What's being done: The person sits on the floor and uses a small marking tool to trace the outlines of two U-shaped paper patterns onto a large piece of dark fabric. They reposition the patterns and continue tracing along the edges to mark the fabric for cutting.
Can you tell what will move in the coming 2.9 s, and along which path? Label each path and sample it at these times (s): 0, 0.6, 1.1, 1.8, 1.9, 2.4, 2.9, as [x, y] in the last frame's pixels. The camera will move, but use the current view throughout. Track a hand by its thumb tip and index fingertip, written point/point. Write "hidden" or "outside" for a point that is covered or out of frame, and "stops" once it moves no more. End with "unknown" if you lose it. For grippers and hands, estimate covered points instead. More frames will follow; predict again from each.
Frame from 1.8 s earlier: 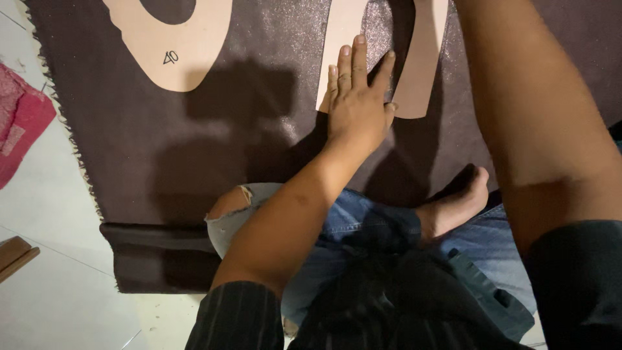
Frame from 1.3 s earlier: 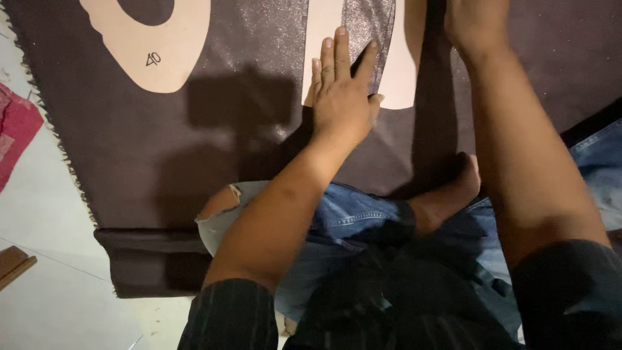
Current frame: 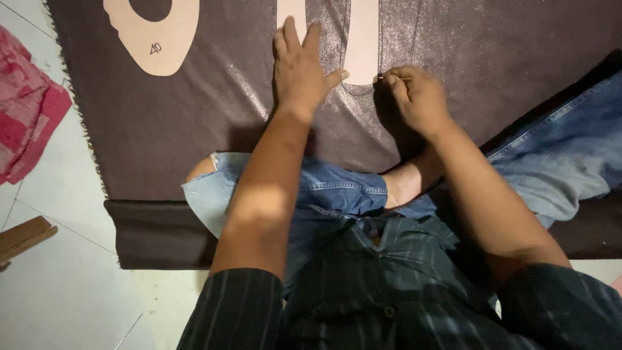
small thin marking tool: [387, 77] [376, 81] [369, 81] [348, 81] [347, 80] [347, 76] [349, 69]
left hand: [345, 77]/[310, 25] [311, 78]/[290, 20] [281, 74]/[294, 28] [285, 79]/[297, 28] [284, 79]/[297, 28] [279, 79]/[299, 28] [287, 81]/[299, 27]
right hand: [390, 79]/[390, 77] [377, 82]/[377, 79] [372, 82]/[372, 79] [355, 84]/[354, 81] [353, 83]/[352, 81] [352, 81]/[352, 77] [354, 70]/[352, 67]

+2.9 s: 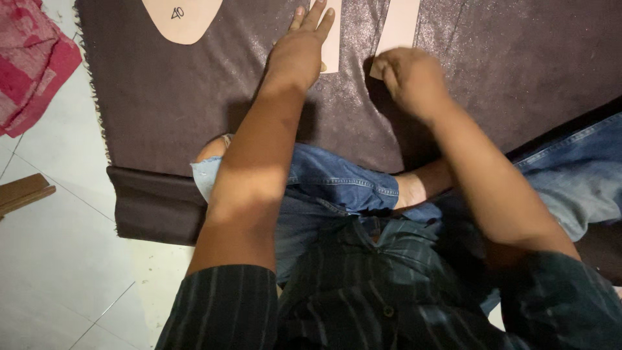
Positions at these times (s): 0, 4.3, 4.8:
U-shaped paper pattern marked 39: [401, 21] [331, 47] [334, 49]
left hand: [311, 65]/[333, 9] [294, 66]/[333, 19] [311, 72]/[337, 18]
right hand: [384, 63]/[382, 60] outside outside

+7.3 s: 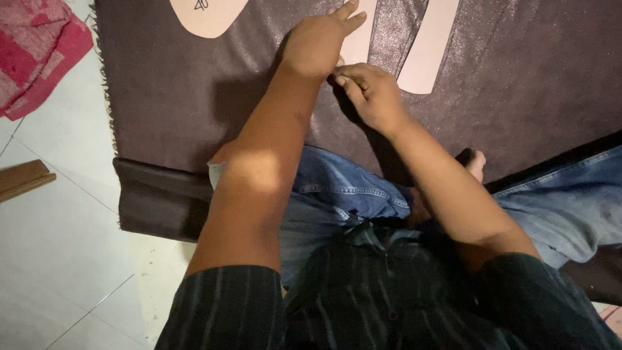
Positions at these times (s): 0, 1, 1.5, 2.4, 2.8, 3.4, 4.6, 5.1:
U-shaped paper pattern marked 39: [434, 31] [434, 30] [436, 28] [422, 61] [424, 48] [431, 30] [432, 31] [442, 13]
small thin marking tool: [337, 76] [367, 79] [368, 78] hidden hidden [400, 88] hidden hidden
right hand: [343, 80]/[339, 73] [368, 85]/[364, 79] [369, 83]/[367, 77] unknown

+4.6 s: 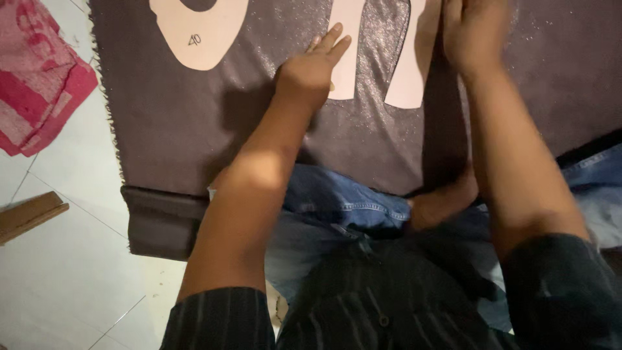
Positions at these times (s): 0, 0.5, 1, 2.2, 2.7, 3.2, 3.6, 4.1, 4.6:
U-shaped paper pattern marked 39: [418, 44] [425, 28] [430, 13] outside [359, 146] [331, 79] [346, 83] [351, 99] [352, 105]
small thin marking tool: hidden hidden hidden [399, 86] [385, 92] [371, 97] [381, 105] [394, 87] [372, 122]
left hand: [325, 84]/[349, 37] [325, 75]/[351, 41] [331, 71]/[344, 53] [292, 75]/[294, 63] [255, 89]/[256, 76] [170, 143]/[143, 126] [168, 176]/[136, 159] [183, 184]/[146, 169] [193, 186]/[160, 171]

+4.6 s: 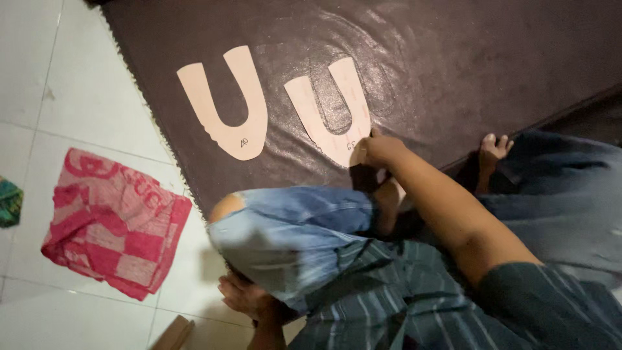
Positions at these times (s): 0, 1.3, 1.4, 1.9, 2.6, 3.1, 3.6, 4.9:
U-shaped paper pattern marked 39: [342, 142] [333, 135] [331, 136] [333, 144] [372, 101] [306, 145] [311, 142] [296, 158]
U-shaped paper pattern marked 40: [237, 132] [237, 132] [237, 132] [231, 133] [230, 134] [197, 149] stops
small thin marking tool: [362, 145] [334, 153] [336, 155] [349, 130] [403, 95] [334, 121] hidden [329, 148]
left hand: [260, 272]/[230, 274] [239, 273]/[221, 276] [205, 271]/[200, 274] [246, 143]/[206, 146] [229, 145]/[212, 152] [209, 153]/[192, 153] [265, 162]/[259, 130] [278, 173]/[268, 171]
right hand: [362, 157]/[361, 147] [340, 150]/[342, 145] [343, 150]/[343, 144] [343, 140]/[363, 114] [394, 94]/[397, 96] [327, 128]/[329, 120] [334, 124]/[337, 121] [326, 155]/[331, 148]

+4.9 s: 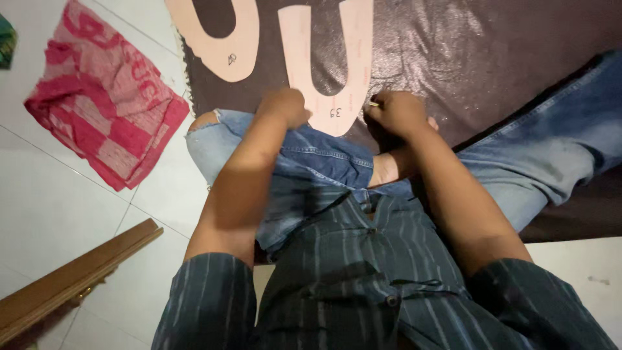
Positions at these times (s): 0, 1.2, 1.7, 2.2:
left hand: [307, 112]/[296, 107] [273, 237]/[241, 236] [265, 228]/[231, 232] [150, 179]/[145, 169]
right hand: [366, 110]/[375, 105] [376, 167]/[370, 160] [383, 162]/[389, 158] [372, 180]/[376, 177]

